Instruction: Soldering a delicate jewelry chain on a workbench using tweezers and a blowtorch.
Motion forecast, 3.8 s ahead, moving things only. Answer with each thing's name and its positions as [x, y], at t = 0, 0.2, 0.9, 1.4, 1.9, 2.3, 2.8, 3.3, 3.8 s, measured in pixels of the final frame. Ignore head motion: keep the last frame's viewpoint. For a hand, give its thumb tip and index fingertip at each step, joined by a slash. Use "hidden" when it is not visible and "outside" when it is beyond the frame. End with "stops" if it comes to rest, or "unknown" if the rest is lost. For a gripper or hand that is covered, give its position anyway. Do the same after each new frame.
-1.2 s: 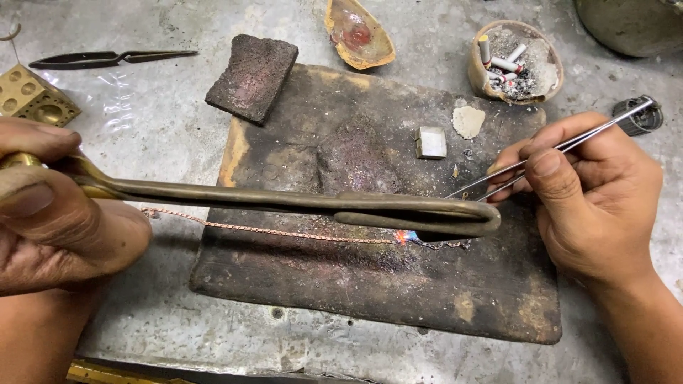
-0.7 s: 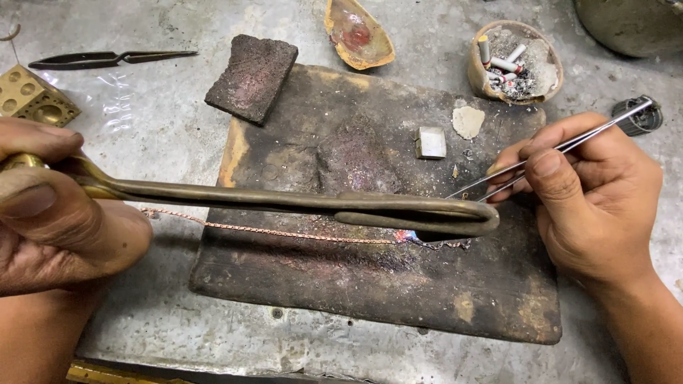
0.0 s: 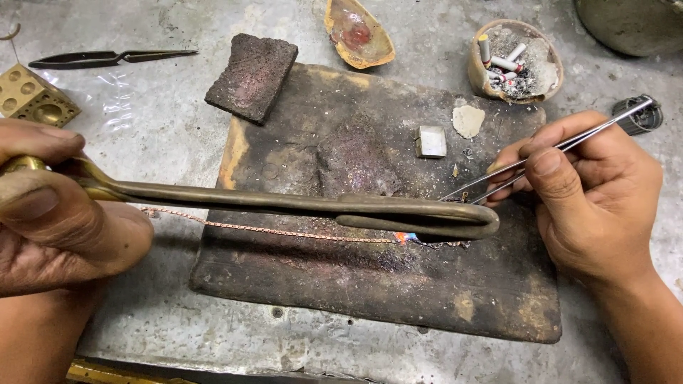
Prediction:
left hand: [52, 178]/[49, 171] [29, 191]/[58, 178] [29, 187]/[61, 176] [34, 184]/[61, 174] [40, 178]/[65, 159] [50, 187]/[55, 172] [48, 175]/[63, 173] [49, 172]/[81, 146] [54, 175]/[84, 143]

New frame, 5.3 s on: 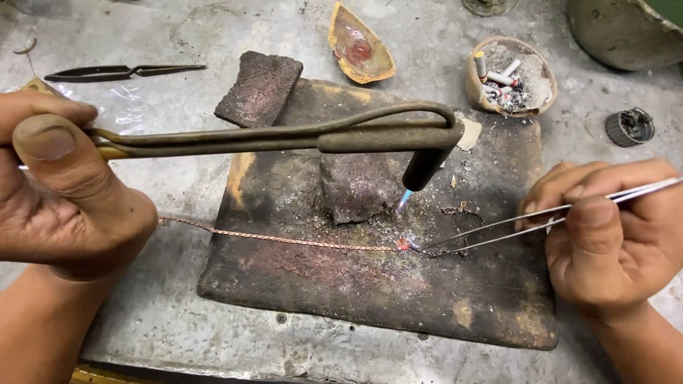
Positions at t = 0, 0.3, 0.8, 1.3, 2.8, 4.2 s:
brass blowtorch: [261, 140] [261, 141] [264, 138] [266, 140] [284, 205] [269, 133]
left hand: [44, 128]/[86, 121] [41, 130]/[84, 123] [43, 125]/[82, 117] [50, 119]/[82, 112] [103, 169]/[114, 151] [60, 122]/[92, 116]
right hand: [596, 201]/[588, 199] [608, 210]/[595, 205] [608, 208]/[596, 201] [603, 209]/[595, 200] [603, 204]/[589, 195] [559, 214]/[558, 196]

